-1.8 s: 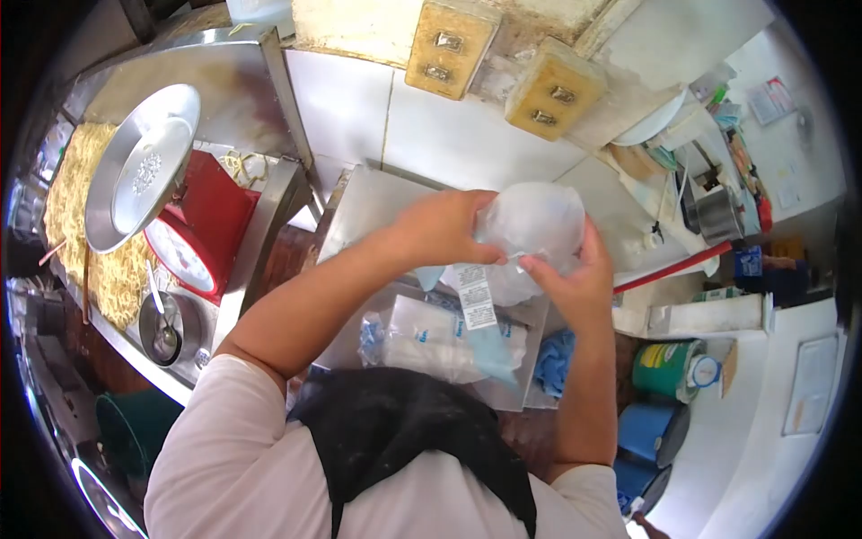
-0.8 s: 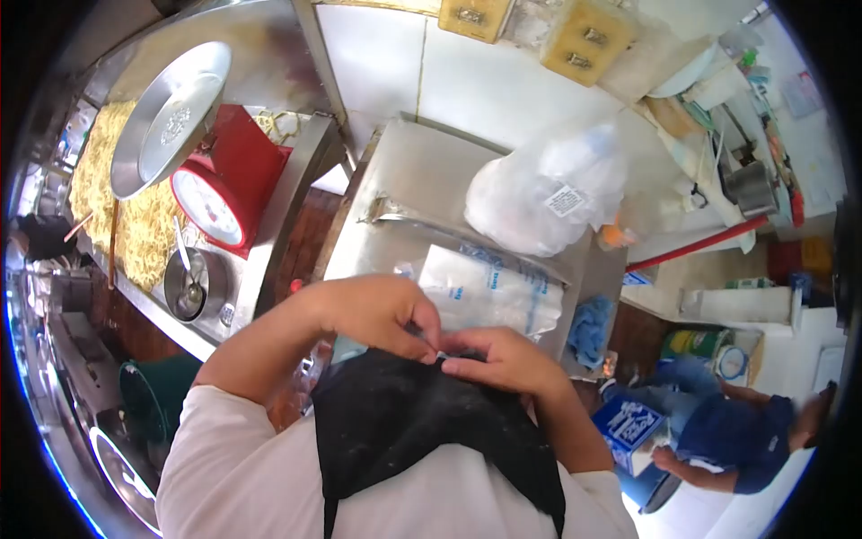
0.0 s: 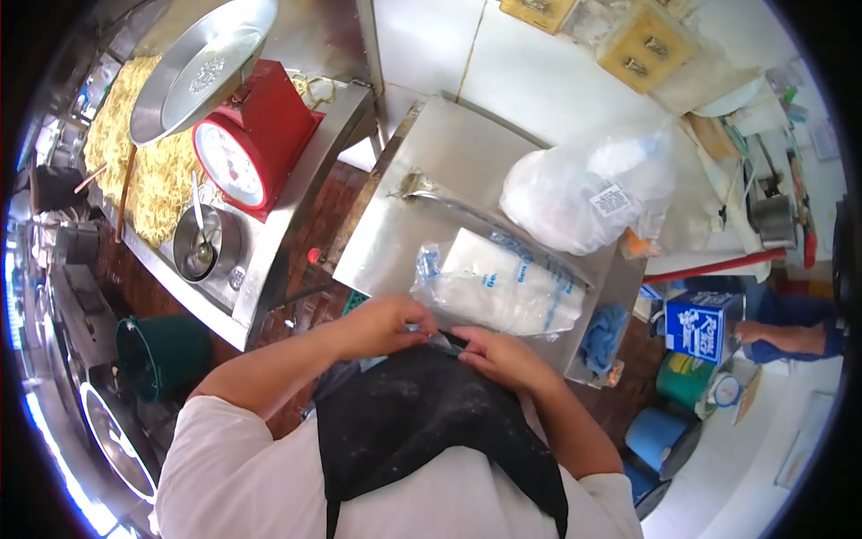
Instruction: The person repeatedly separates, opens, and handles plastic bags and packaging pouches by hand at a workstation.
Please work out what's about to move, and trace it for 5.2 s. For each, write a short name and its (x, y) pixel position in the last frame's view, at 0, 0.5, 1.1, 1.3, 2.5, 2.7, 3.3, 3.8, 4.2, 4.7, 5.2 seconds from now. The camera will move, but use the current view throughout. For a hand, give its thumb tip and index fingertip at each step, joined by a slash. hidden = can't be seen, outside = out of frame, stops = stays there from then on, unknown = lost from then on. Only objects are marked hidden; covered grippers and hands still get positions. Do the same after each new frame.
light blue strip of label stickers: (434, 340) (417, 302) (387, 233) stops
blue-printed pack of plastic bags: (498, 283) (498, 283) (499, 271) (498, 276) (509, 286) (502, 286) (489, 268) (488, 275) stops
translucent white plastic bag: hidden hidden hidden hidden hidden hidden (476, 222) (472, 229) (479, 232) (476, 233) (493, 247)
left hand: (422, 342)/(430, 335) (428, 331)/(434, 329) (451, 264)/(447, 256) (447, 270)/(448, 259) (473, 280)/(466, 272) (469, 290)/(450, 282) (468, 238)/(468, 255) (465, 234)/(478, 266) (477, 259)/(476, 265) (472, 258)/(470, 259) (474, 265)/(473, 262)
right hand: (463, 360)/(457, 343) (492, 345)/(489, 337) (471, 288)/(488, 282) (471, 279)/(485, 275) (485, 263)/(485, 266) (494, 246)/(494, 251) (479, 259)/(498, 242) (482, 262)/(488, 252) (497, 256)/(501, 257) (496, 256)/(498, 257) (505, 240)/(509, 241)

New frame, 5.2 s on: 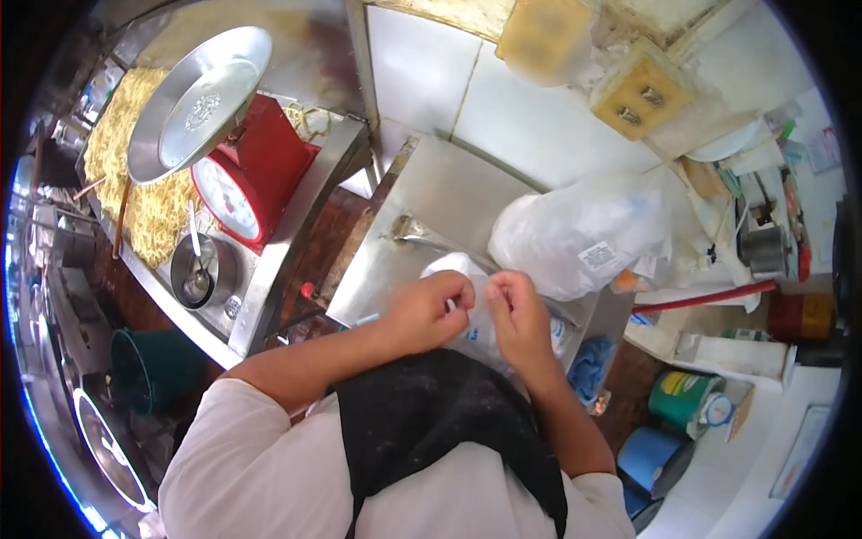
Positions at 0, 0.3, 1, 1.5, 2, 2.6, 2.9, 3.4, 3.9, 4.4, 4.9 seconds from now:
translucent white plastic bag: (480, 296) (499, 280) (496, 240) (495, 232) (523, 245) (566, 255) (560, 264) (551, 271) (558, 280) (578, 247) (588, 291)
left hand: (461, 312)/(460, 310) (469, 349)/(478, 332) (424, 277)/(536, 264) (393, 223)/(510, 213) (385, 206)/(526, 201) (489, 308)/(481, 224) (464, 261)/(485, 235) (455, 249)/(470, 236) (385, 224)/(481, 241) (472, 300)/(499, 289) (515, 230)/(518, 248)
right hand: (491, 291)/(496, 290) (513, 274)/(511, 280) (446, 305)/(522, 205) (462, 259)/(529, 181) (485, 244)/(541, 172) (449, 253)/(493, 187) (453, 263)/(508, 194) (486, 291)/(508, 215) (399, 313)/(452, 211) (481, 268)/(470, 220) (526, 349)/(550, 305)

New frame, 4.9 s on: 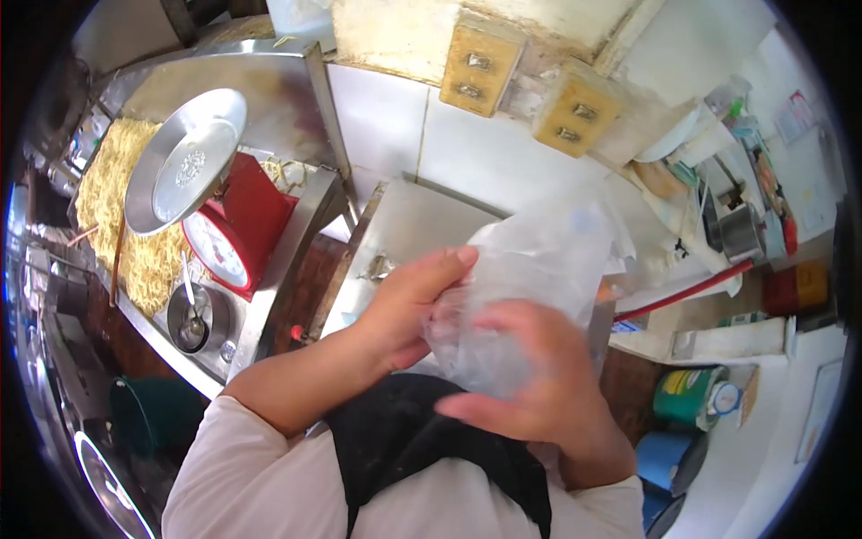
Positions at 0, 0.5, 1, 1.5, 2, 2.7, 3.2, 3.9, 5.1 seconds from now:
light blue strip of label stickers: hidden hidden hidden hidden hidden (377, 367) (383, 350) (414, 346) (419, 294)
translucent white plastic bag: (519, 296) (592, 323) (546, 252) (556, 245) (540, 256) stops
white printed label sticker: hidden hidden hidden hidden hidden hidden hidden (422, 357) (444, 328)
left hand: (461, 256)/(468, 271) (519, 204)/(551, 224) (481, 237)/(482, 238) (498, 254)/(487, 203) (429, 350)/(439, 310) (381, 377)/(383, 367) (366, 315)/(378, 319) (422, 322)/(427, 330) (451, 300)/(442, 317)
right hand: (469, 352)/(490, 313) (688, 312)/(690, 288) (550, 248)/(552, 238) (675, 276)/(669, 258) (571, 319)/(583, 301) (436, 392)/(431, 382) (426, 381)/(426, 358) (445, 354)/(457, 338) (461, 332)/(463, 318)

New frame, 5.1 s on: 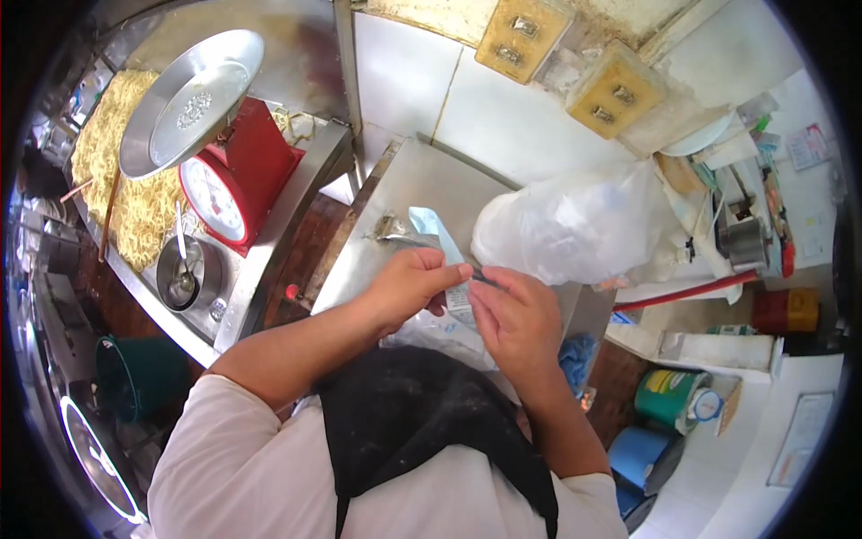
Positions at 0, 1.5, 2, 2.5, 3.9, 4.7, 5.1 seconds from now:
light blue strip of label stickers: (444, 256) (568, 251) (571, 248) (562, 245) (439, 413) (331, 352) (331, 352)
blue-printed pack of plastic bags: (451, 337) (451, 337) (451, 337) (451, 337) (451, 337) (459, 315) (463, 316)
translucent white plastic bag: (572, 226) (604, 220) (616, 215) (599, 216) (560, 239) stops
white printed label sticker: (459, 296) hidden (588, 253) hidden (566, 254) stops
left hand: (468, 268)/(456, 285) (558, 244)/(564, 172) (566, 246)/(581, 181) (564, 250)/(570, 187) (421, 415)/(436, 374) (372, 315)/(387, 311) (402, 303)/(411, 293)
right hand: (476, 303)/(481, 288) (577, 261)/(589, 246) (584, 263)/(606, 246) (582, 255)/(619, 208) (416, 411)/(409, 402) (443, 312)/(452, 304) (435, 317)/(439, 314)

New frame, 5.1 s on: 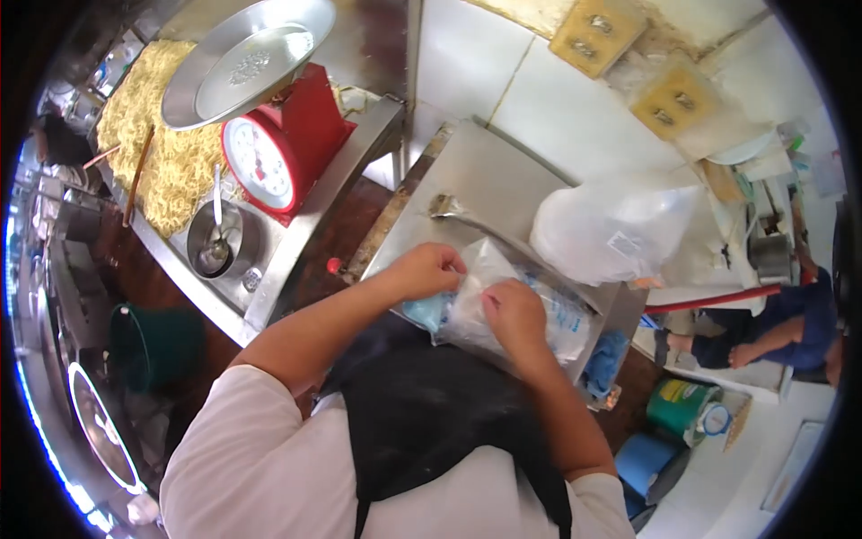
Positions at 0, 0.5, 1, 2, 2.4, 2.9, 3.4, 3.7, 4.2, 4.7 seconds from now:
blue-printed pack of plastic bags: (505, 303) (505, 306) (511, 301) (512, 316) (511, 308) (510, 319) (522, 338) (582, 333) (572, 320) (544, 282)
translucent white plastic bag: hidden hidden hidden (484, 275) (492, 273) (488, 273) (506, 278) (499, 297) (498, 294) (515, 254)
left hand: (453, 284)/(461, 274) (458, 298)/(459, 296) (480, 296)/(478, 300) (479, 301)/(479, 305) (468, 312)/(458, 305) (490, 317)/(477, 314) (482, 336)/(465, 332) (493, 344)/(495, 340) (480, 345)/(489, 341) (507, 328)/(504, 292)
right hand: (485, 299)/(489, 297) (476, 301)/(480, 297) (493, 291)/(495, 289) (494, 309)/(492, 308) (519, 277)/(517, 280) (508, 281)/(506, 282) (570, 244)/(562, 237) (551, 246)/(542, 243) (521, 255)/(519, 253) (539, 220)/(528, 223)

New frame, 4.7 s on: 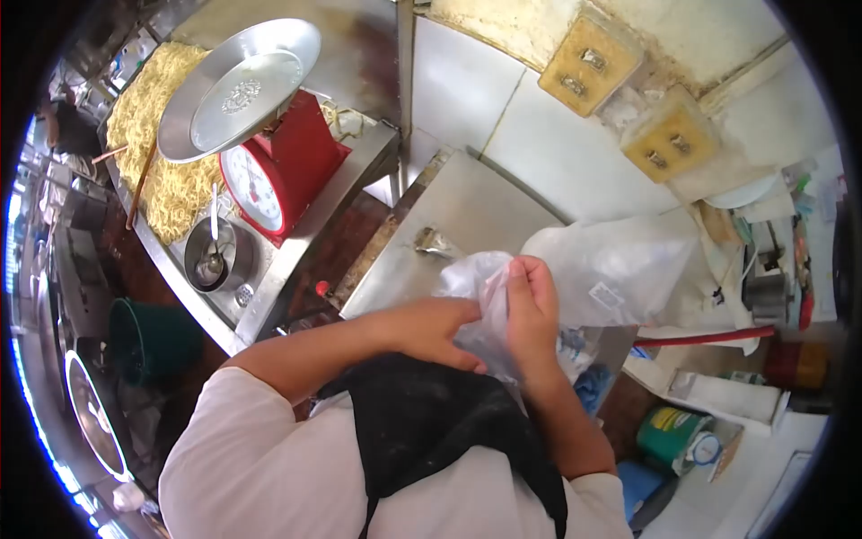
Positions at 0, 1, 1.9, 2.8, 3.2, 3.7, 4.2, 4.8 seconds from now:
translucent white plastic bag: (488, 299) (537, 267) (536, 251) (550, 267) (567, 269) (573, 266) (587, 293) (584, 302)
left hand: (476, 369)/(479, 331) (462, 313)/(485, 237) (380, 204)/(525, 230) (414, 193)/(523, 227) (412, 176)/(533, 212) (416, 175)/(518, 201) (438, 186)/(545, 240) (472, 322)/(493, 276)
right hand: (515, 267)/(504, 268) (572, 203)/(552, 194) (464, 253)/(494, 191) (439, 289)/(485, 228) (477, 277)/(507, 227) (434, 298)/(468, 231) (488, 268)/(498, 249) (489, 264)/(499, 258)

